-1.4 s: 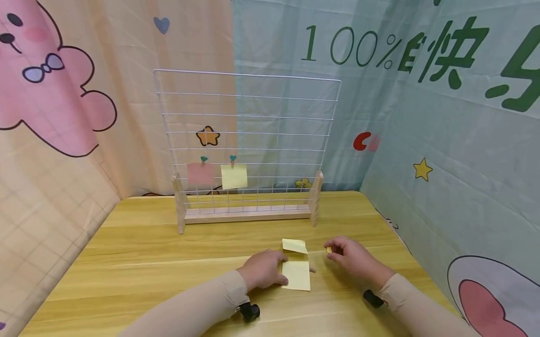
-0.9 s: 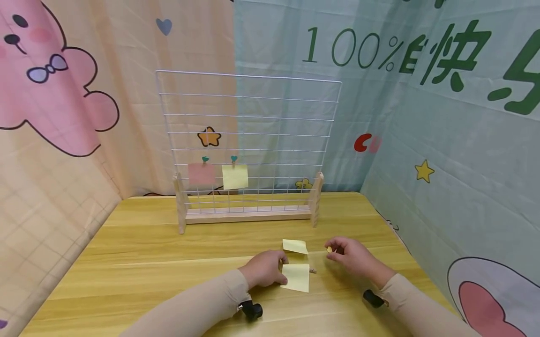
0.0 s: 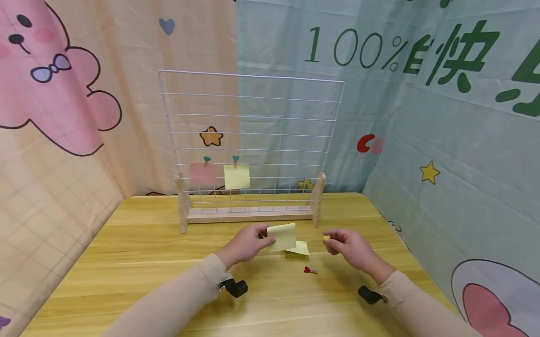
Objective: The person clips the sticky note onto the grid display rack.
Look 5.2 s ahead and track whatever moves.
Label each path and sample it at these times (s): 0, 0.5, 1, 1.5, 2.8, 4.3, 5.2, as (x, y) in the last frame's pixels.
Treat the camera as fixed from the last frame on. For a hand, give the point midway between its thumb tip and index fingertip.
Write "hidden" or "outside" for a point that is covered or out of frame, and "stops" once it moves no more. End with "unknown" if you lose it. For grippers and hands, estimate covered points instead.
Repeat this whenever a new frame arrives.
yellow sticky note: (282, 237) (271, 215) (266, 202) (264, 194) (263, 178) (266, 176) (266, 175)
yellow heart clothespin: (327, 239) (316, 223) (303, 203) (294, 191) (272, 162) stops
left hand: (273, 242) (260, 216) (258, 198) (255, 190) (253, 170) (257, 168) (259, 170)
right hand: (323, 240) (316, 222) (303, 203) (294, 190) (272, 160) stops

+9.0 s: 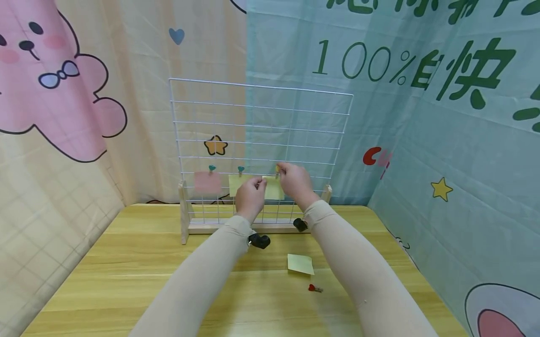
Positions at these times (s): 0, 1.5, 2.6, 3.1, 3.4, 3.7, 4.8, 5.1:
left hand: (264, 180) (264, 181) (263, 186) (261, 185) (261, 187) (261, 187) (251, 208) (264, 227)
right hand: (275, 166) (276, 168) (283, 180) (283, 181) (285, 184) (287, 186) (343, 211) (343, 226)

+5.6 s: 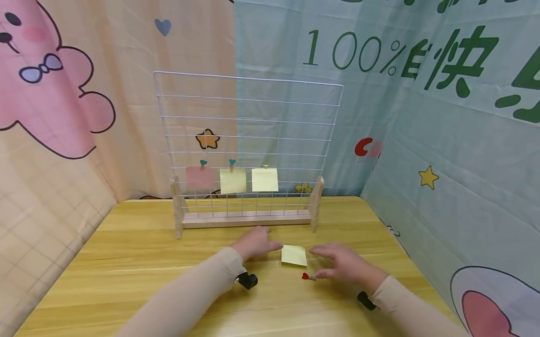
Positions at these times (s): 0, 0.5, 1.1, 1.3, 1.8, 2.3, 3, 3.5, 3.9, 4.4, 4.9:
yellow sticky note: (294, 256) (294, 256) (294, 256) (294, 257) (294, 258) (292, 251) (289, 229) (289, 222) (292, 214) (298, 208) (301, 201)
red heart clothespin: (308, 277) (308, 277) (308, 277) (308, 277) (308, 277) (308, 277) (306, 277) (313, 250) (324, 221) (321, 199) (316, 188)
left hand: (275, 239) (284, 252) (284, 255) (283, 256) (283, 251) (282, 239) (281, 219) (283, 211) (286, 206) (292, 195) (291, 192)
right hand: (311, 263) (306, 278) (310, 275) (310, 275) (309, 274) (303, 278) (300, 281) (309, 253) (319, 222) (320, 198) (316, 188)

